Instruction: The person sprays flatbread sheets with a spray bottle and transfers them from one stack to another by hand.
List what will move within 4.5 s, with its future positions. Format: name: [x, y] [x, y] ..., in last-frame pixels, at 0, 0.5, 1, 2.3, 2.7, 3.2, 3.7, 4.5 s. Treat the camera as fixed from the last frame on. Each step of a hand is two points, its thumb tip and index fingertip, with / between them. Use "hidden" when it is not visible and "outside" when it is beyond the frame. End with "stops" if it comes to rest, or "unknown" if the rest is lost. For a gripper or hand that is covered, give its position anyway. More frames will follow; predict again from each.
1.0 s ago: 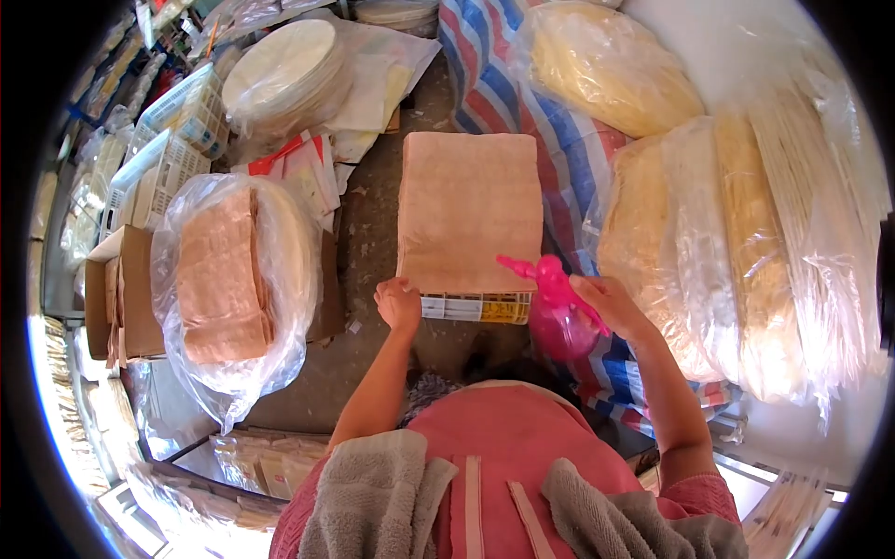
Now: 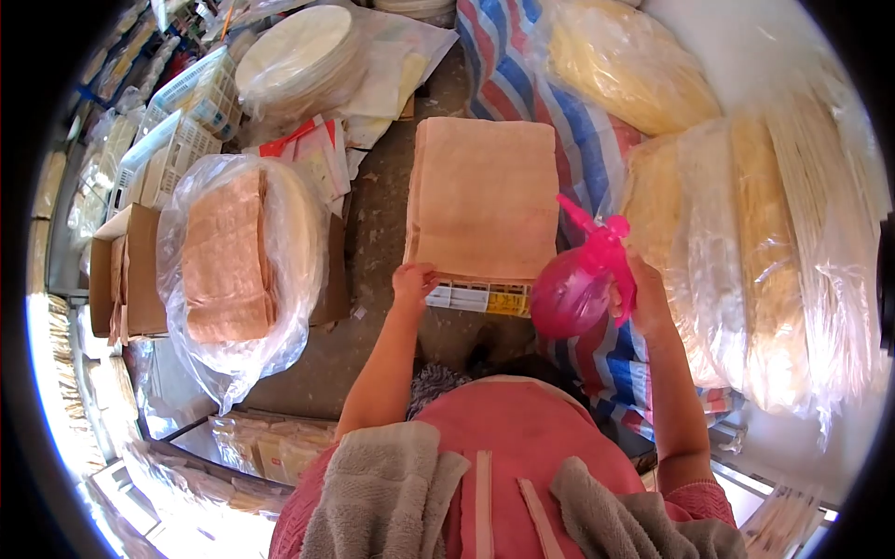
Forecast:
pink spray bottle: [578, 284] [604, 327] [541, 339] [595, 289] [579, 321] [596, 311] [614, 343] [532, 343]
tan rectangular flatbread sheet: [484, 198] [389, 223] [182, 254] [224, 259] [224, 259] [224, 259] [224, 259] hidden
tan rectangular flatbread sheet: hidden [483, 202] [483, 202] [483, 202] [483, 202] [483, 196] [441, 217] [229, 268]
left hand: [429, 264]/[426, 263] [378, 269]/[372, 260] [193, 316]/[187, 311] [415, 283]/[407, 265] [411, 276]/[405, 268] [425, 238]/[423, 232] [389, 287]/[388, 283] [200, 334]/[200, 331]
right hand: [632, 250]/[613, 276] [643, 287]/[627, 308] [598, 295]/[577, 325] [648, 253]/[628, 273] [591, 286]/[590, 313] [616, 281]/[611, 302] [649, 314]/[637, 334] [586, 305]/[566, 334]

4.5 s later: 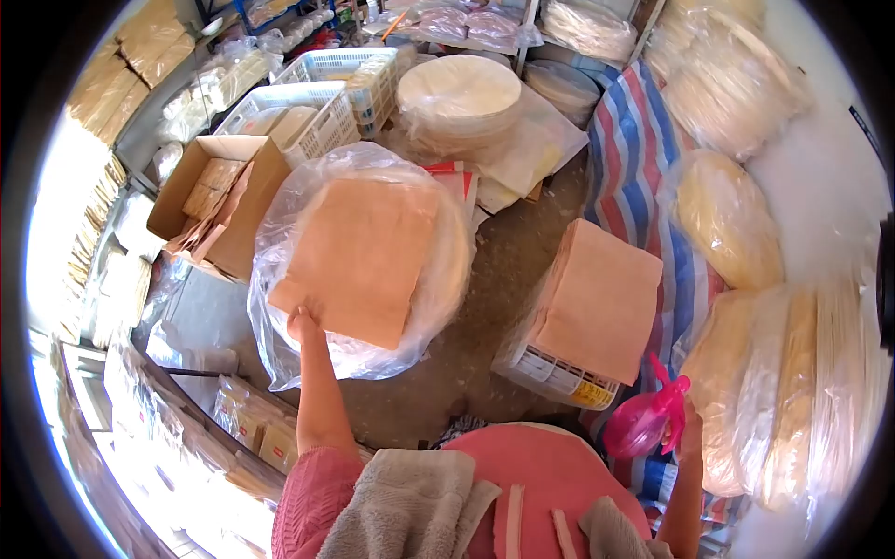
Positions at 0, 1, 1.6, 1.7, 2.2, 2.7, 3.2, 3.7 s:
pink spray bottle: [646, 418] [658, 397] [688, 410] [682, 422] [684, 382] [687, 398] [664, 379] [641, 408]
tan rectangular flatbread sheet: [600, 300] [600, 300] [600, 300] [600, 300] [595, 301] [597, 300] [485, 259] [361, 255]
left hand: [302, 304]/[303, 301] [429, 316]/[424, 286] [554, 348]/[545, 334] [552, 347]/[543, 334] [564, 338]/[558, 338] [585, 332]/[581, 322] [427, 302]/[419, 284] [299, 301]/[295, 295]
right hand: [692, 397]/[671, 415] [669, 374]/[667, 394] [714, 384]/[702, 403] [699, 394]/[690, 415] [715, 361]/[701, 379] [706, 378]/[699, 397] [700, 348]/[686, 368] [694, 377]/[674, 396]

